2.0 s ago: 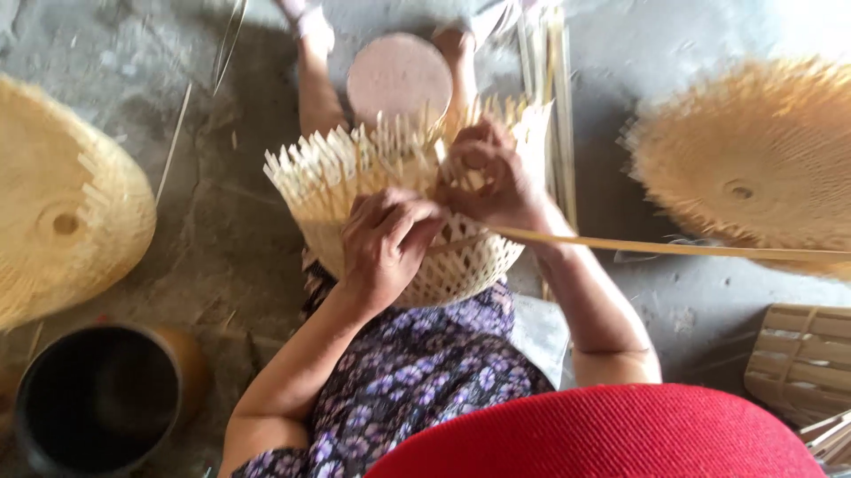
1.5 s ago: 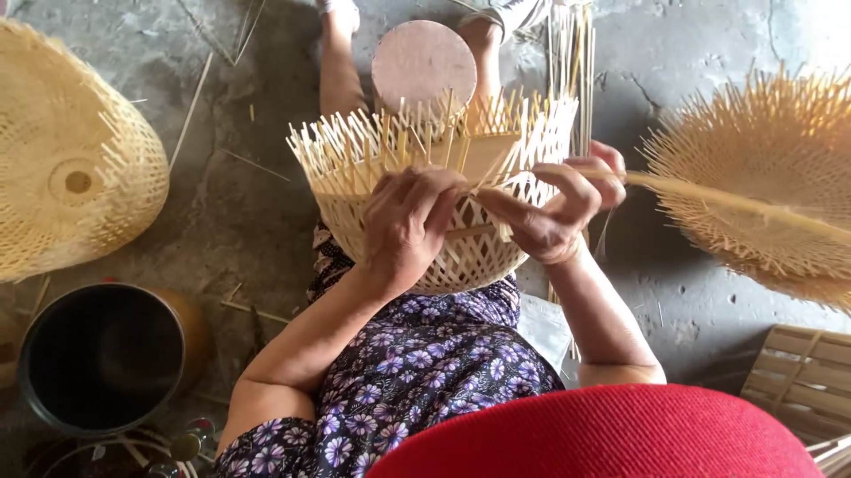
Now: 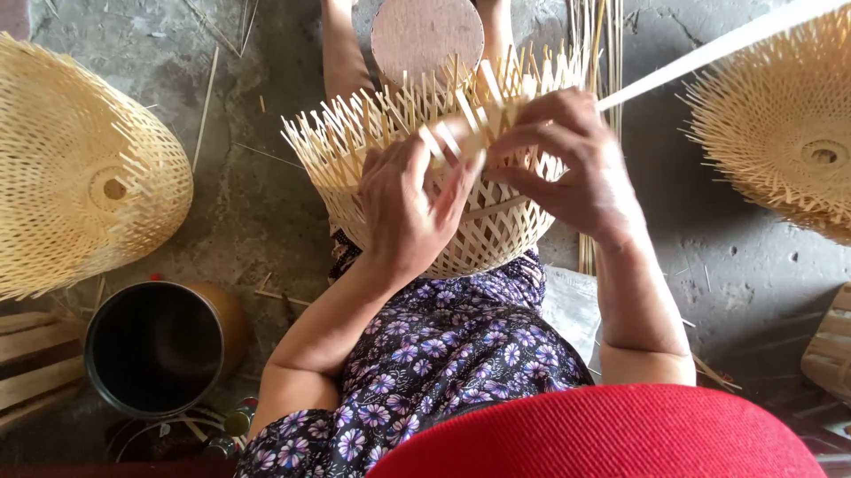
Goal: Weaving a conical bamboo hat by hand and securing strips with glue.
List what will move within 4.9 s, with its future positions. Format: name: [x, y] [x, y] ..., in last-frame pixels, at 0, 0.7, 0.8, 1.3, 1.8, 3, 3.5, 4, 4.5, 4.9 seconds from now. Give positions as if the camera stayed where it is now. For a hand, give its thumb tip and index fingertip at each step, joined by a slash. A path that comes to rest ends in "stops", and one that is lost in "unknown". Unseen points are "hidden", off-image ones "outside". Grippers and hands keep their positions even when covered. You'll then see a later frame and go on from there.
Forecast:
woven bamboo basket frame: [445, 179] [447, 180] [443, 179] [441, 172] [448, 176] [466, 175] [446, 176] [445, 179] [433, 188] [442, 192]
long thin bamboo strip: [691, 62] [618, 68] [683, 68] [758, 87] [699, 76] [759, 42] [674, 91] [630, 91] [629, 94] [675, 125]
left hand: [475, 160]/[458, 145] [466, 189]/[462, 182] [461, 184]/[463, 166] [466, 170]/[456, 159] [475, 164]/[467, 159] [472, 175]/[458, 169] [475, 174]/[474, 166] [484, 184]/[463, 121] [479, 179]/[464, 126] [473, 180]/[453, 132]
right hand: [492, 172]/[507, 142] [483, 168]/[497, 158] [487, 169]/[494, 159] [512, 156]/[524, 134] [510, 162]/[514, 152] [511, 177]/[513, 161] [507, 174]/[511, 161] [512, 171]/[520, 158] [511, 165]/[522, 158] outside

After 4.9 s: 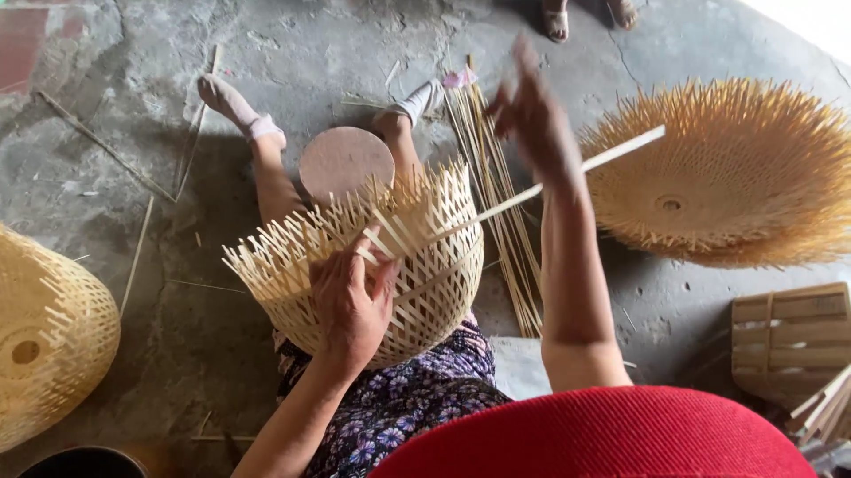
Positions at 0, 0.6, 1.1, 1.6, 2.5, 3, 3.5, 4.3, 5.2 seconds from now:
long thin bamboo strip: [532, 191] [510, 180] [478, 177] [485, 179] [488, 181] [493, 181] [497, 181] [485, 187] [482, 187]
left hand: [397, 258]/[371, 223] [400, 259]/[372, 225] [343, 271]/[320, 254] [359, 250]/[341, 223] [380, 251]/[363, 244] [400, 239]/[377, 217] [410, 230]/[390, 200] [412, 317]/[370, 262] [401, 323]/[351, 272]
right hand: [502, 89]/[504, 50] [436, 237]/[441, 226] [436, 240]/[442, 226] [429, 242]/[437, 233] [427, 243]/[437, 236] [434, 241]/[442, 231] [433, 243]/[445, 232] [431, 240]/[445, 229] [433, 238]/[450, 226]

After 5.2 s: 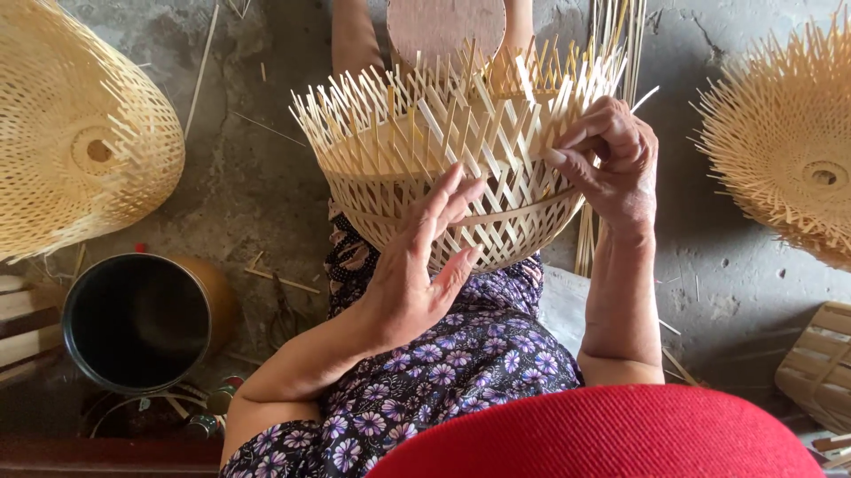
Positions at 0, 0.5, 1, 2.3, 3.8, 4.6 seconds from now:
woven bamboo basket frame: [455, 166] [460, 162] [460, 159] [467, 154] [512, 161] [479, 149]
long thin bamboo strip: [638, 105] [640, 101] [644, 101] [722, 216] outside [564, 203]
left hand: [482, 249]/[452, 176] [477, 245]/[451, 170] [471, 237]/[454, 171] [520, 176]/[528, 138] [513, 177]/[533, 141] [505, 180]/[520, 142]
right hand: [543, 156]/[569, 146] [544, 152]/[567, 144] [546, 146]/[569, 140] [529, 158]/[539, 177] [646, 150]/[651, 156] [600, 170]/[587, 174]

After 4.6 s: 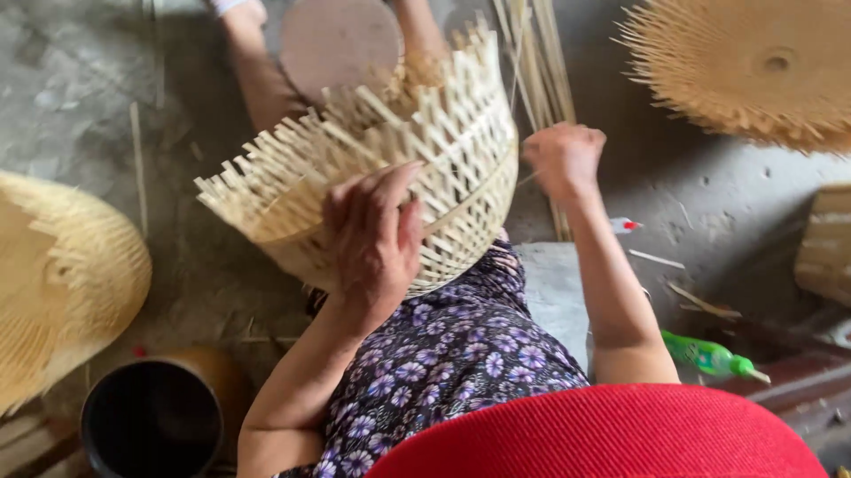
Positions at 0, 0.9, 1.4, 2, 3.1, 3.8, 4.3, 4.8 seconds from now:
woven bamboo basket frame: [379, 179] [367, 198] [364, 194] [370, 193] [355, 202] [365, 196] [368, 180] [374, 186]
long thin bamboo strip: [524, 179] [486, 53] [481, 48] [489, 42] [497, 45] [521, 57] [539, 60] [539, 60]
left hand: [420, 196]/[410, 163] [419, 206]/[407, 174] [415, 205]/[406, 169] [416, 201]/[403, 165] [399, 155]/[387, 137] [413, 132]/[402, 94] [204, 200]/[217, 191] [247, 199]/[269, 180]
right hand: [547, 137]/[536, 144] [432, 150]/[436, 139] [430, 148]/[440, 133] [441, 170]/[438, 150] [433, 146]/[435, 143] [439, 137]/[440, 128] [517, 93]/[487, 92] [525, 102]/[489, 100]

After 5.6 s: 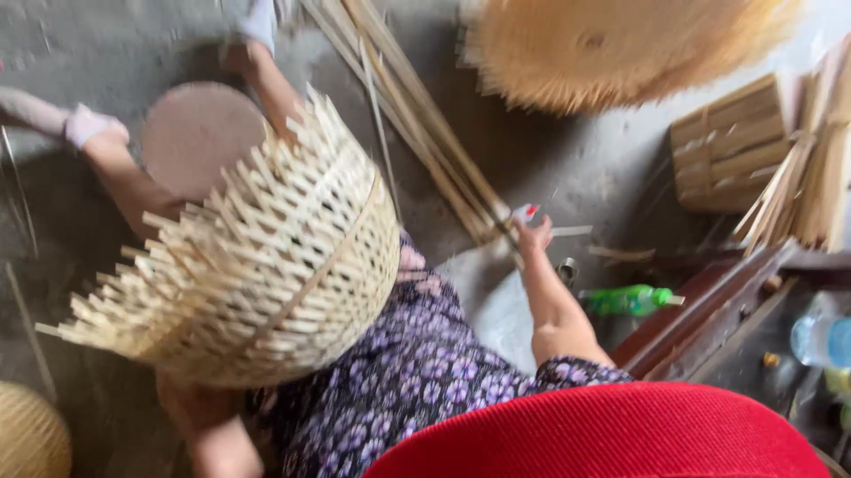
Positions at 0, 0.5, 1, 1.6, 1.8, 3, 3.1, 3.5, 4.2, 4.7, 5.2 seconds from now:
woven bamboo basket frame: [253, 266] [267, 259] [277, 255] [299, 248] [291, 250] [286, 264] [283, 257] [294, 261] [301, 254] [295, 259] [291, 262]
small glue bottle with red nozzle: [524, 215] [531, 210] [547, 154] [337, 259] [301, 269] [376, 210] [381, 202] [337, 233] [319, 255] [302, 279] [259, 308]
right hand: [513, 218]/[547, 215] [513, 200]/[534, 199] [527, 157]/[537, 145] [381, 251]/[376, 197] [352, 258]/[347, 207] [397, 202]/[384, 161] [398, 210]/[393, 169] [395, 208]/[389, 175] [370, 233]/[382, 201] [352, 254]/[356, 224] [321, 289]/[312, 254]

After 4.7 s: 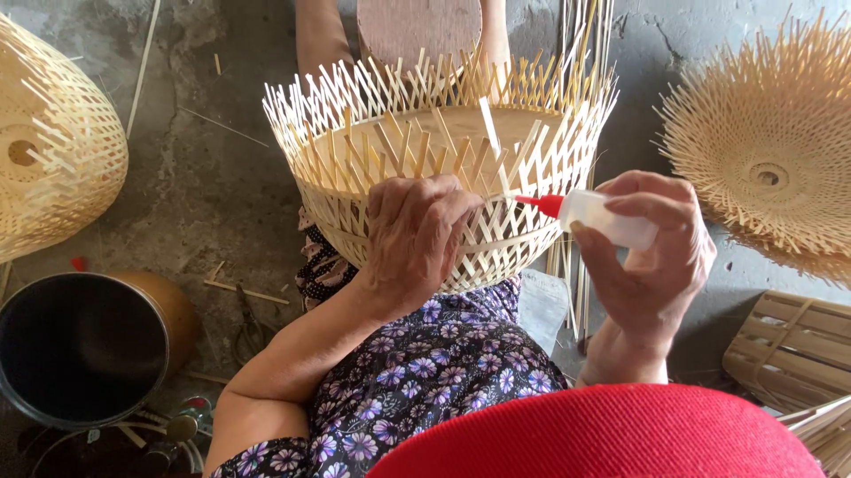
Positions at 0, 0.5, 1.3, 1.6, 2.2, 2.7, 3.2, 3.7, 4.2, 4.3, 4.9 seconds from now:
woven bamboo basket frame: [441, 175] [440, 176] [441, 174] [441, 175] [442, 175] [466, 166] [476, 161] [455, 173] [472, 161] [466, 152] [449, 151]
small glue bottle with red nozzle: [598, 218] [588, 220] [584, 212] [579, 215] [665, 162] [576, 220] [557, 220] [557, 214] [557, 212] [559, 204] [553, 229]
left hand: [477, 210]/[472, 198] [455, 198]/[468, 199] [462, 200]/[470, 200] [462, 197]/[472, 198] [462, 190]/[467, 177] [479, 263]/[461, 187] [479, 255]/[459, 174] [348, 203]/[320, 175] [342, 173]/[321, 152] [335, 168]/[317, 150] [301, 167]/[280, 147]
right hand: [579, 219]/[620, 199] [552, 230]/[599, 200] [558, 223]/[600, 193] [553, 224]/[597, 193] [685, 169]/[670, 138] [568, 214]/[586, 209] [543, 220]/[563, 214] [542, 223]/[576, 209] [544, 213]/[566, 202] [546, 205]/[561, 197] [560, 219]/[597, 211]

